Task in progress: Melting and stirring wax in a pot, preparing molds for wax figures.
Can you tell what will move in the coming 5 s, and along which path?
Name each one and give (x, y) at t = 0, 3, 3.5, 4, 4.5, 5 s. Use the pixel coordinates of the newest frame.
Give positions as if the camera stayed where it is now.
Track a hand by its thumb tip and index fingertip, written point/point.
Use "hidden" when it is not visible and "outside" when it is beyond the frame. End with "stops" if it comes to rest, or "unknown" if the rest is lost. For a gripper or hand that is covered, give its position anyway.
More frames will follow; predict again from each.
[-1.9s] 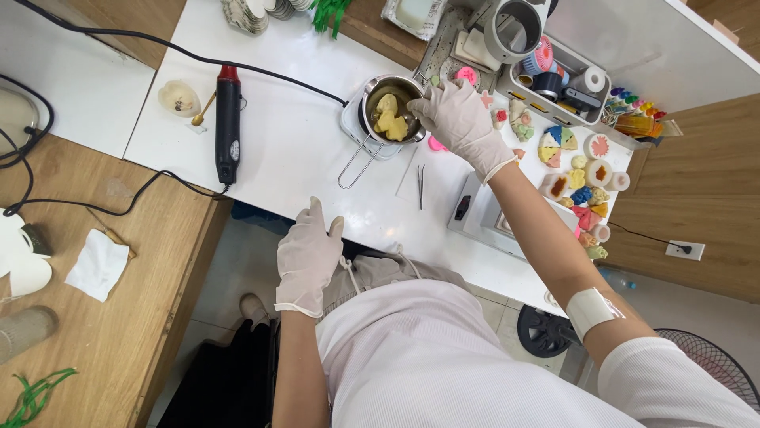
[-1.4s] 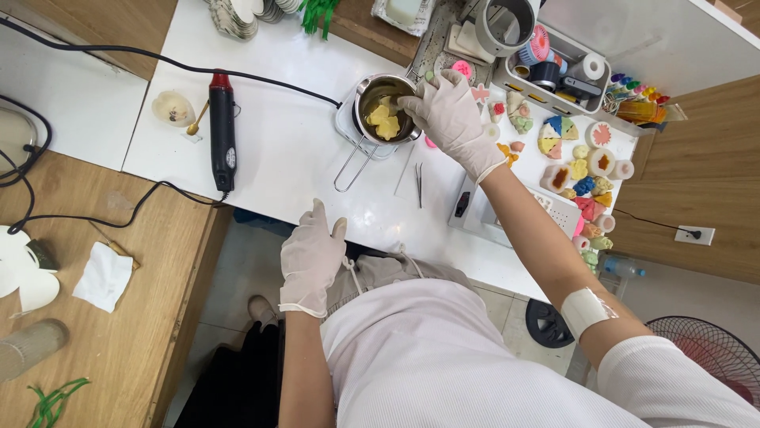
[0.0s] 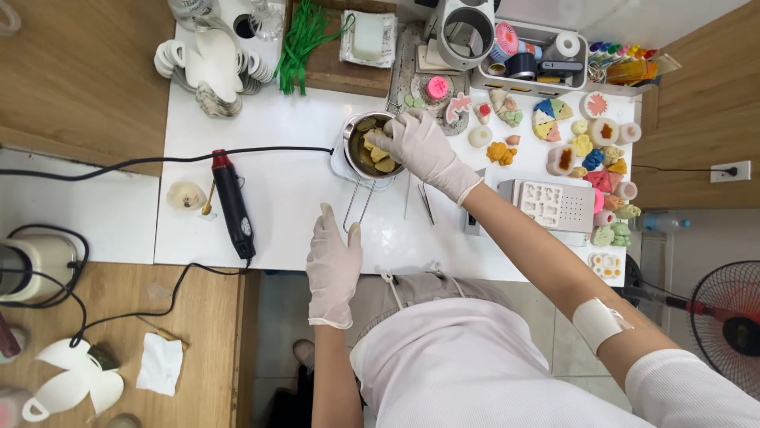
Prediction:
small metal spoon: (370, 136) (390, 130) (403, 145) (398, 140) (391, 155) (402, 155)
left hand: (356, 226)/(323, 205) (332, 18)/outside unknown
right hand: (391, 146)/(373, 135) (403, 157)/(395, 143) (406, 148)/(409, 143) (411, 152)/(410, 140) (406, 173)/(400, 156) (411, 158)/(410, 152)

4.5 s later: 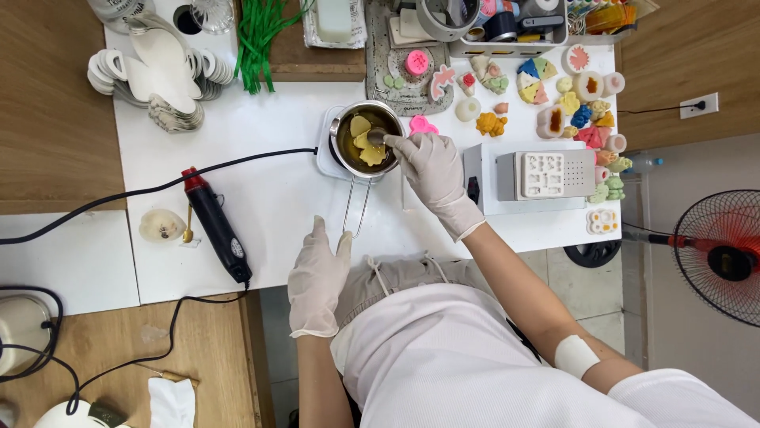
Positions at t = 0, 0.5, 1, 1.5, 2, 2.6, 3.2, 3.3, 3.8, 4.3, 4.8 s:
small metal spoon: (379, 138) (387, 135) (388, 139) (378, 132) (387, 137) (384, 134) (366, 152) (373, 148) (386, 129) (371, 120) (361, 144)
left hand: (347, 235)/(314, 220) (364, 226)/(324, 207) (362, 231)/(326, 213) (359, 232)/(322, 218) (359, 232)/(322, 218) (357, 237)/(321, 224) stops
right hand: (398, 154)/(388, 138) (398, 137)/(395, 131) (412, 125)/(406, 126) (404, 121)/(397, 120) (410, 126)/(404, 125) (399, 135)/(393, 126) (389, 145)/(381, 138) (389, 148)/(383, 140) (402, 132)/(396, 123) (394, 133)/(383, 119) (385, 141)/(377, 134)

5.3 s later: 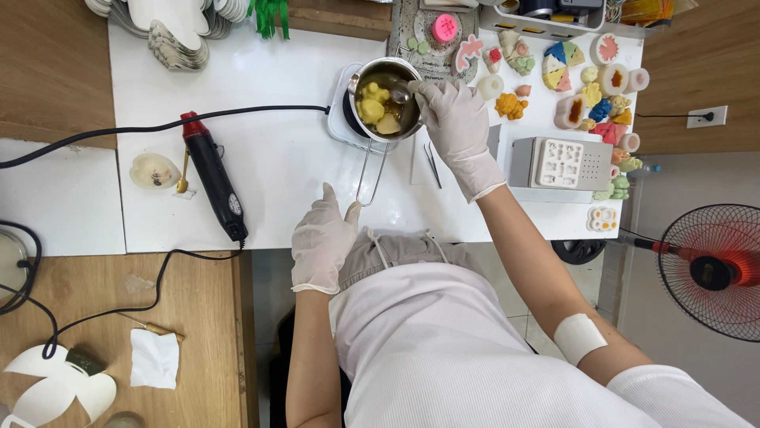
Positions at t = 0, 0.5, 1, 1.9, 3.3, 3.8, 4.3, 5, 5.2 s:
small metal spoon: (404, 93) (370, 99) (409, 102) (403, 96) (385, 75) (382, 71) (368, 94) (371, 86) (369, 76)
steel melting pot with wire handle: (388, 101) (388, 101) (389, 104) (378, 99) (363, 92) stops
left hand: (357, 204)/(322, 186) (359, 194)/(330, 178) (356, 163)/(370, 164) (336, 149)/(349, 145) unknown
right hand: (419, 98)/(413, 85) (398, 111)/(386, 94) (420, 101)/(417, 94) (411, 86)/(414, 83) (403, 98)/(396, 76) (403, 92)/(395, 72) (389, 107)/(380, 91) (387, 95)/(378, 79) (379, 86)/(372, 71)

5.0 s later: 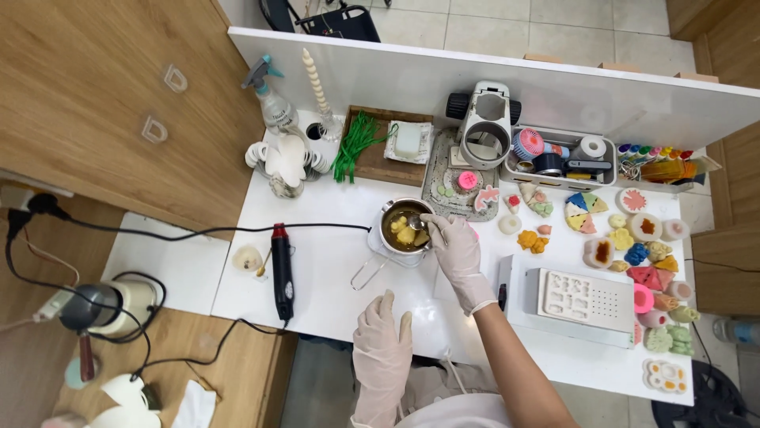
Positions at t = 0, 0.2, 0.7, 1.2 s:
left hand: (408, 316)/(387, 294) (385, 305)/(369, 278) (375, 283)/(355, 245) (394, 260)/(384, 235)
right hand: (429, 227)/(424, 217) (425, 222)/(422, 211) (424, 223)/(429, 221) (431, 208)/(439, 214)

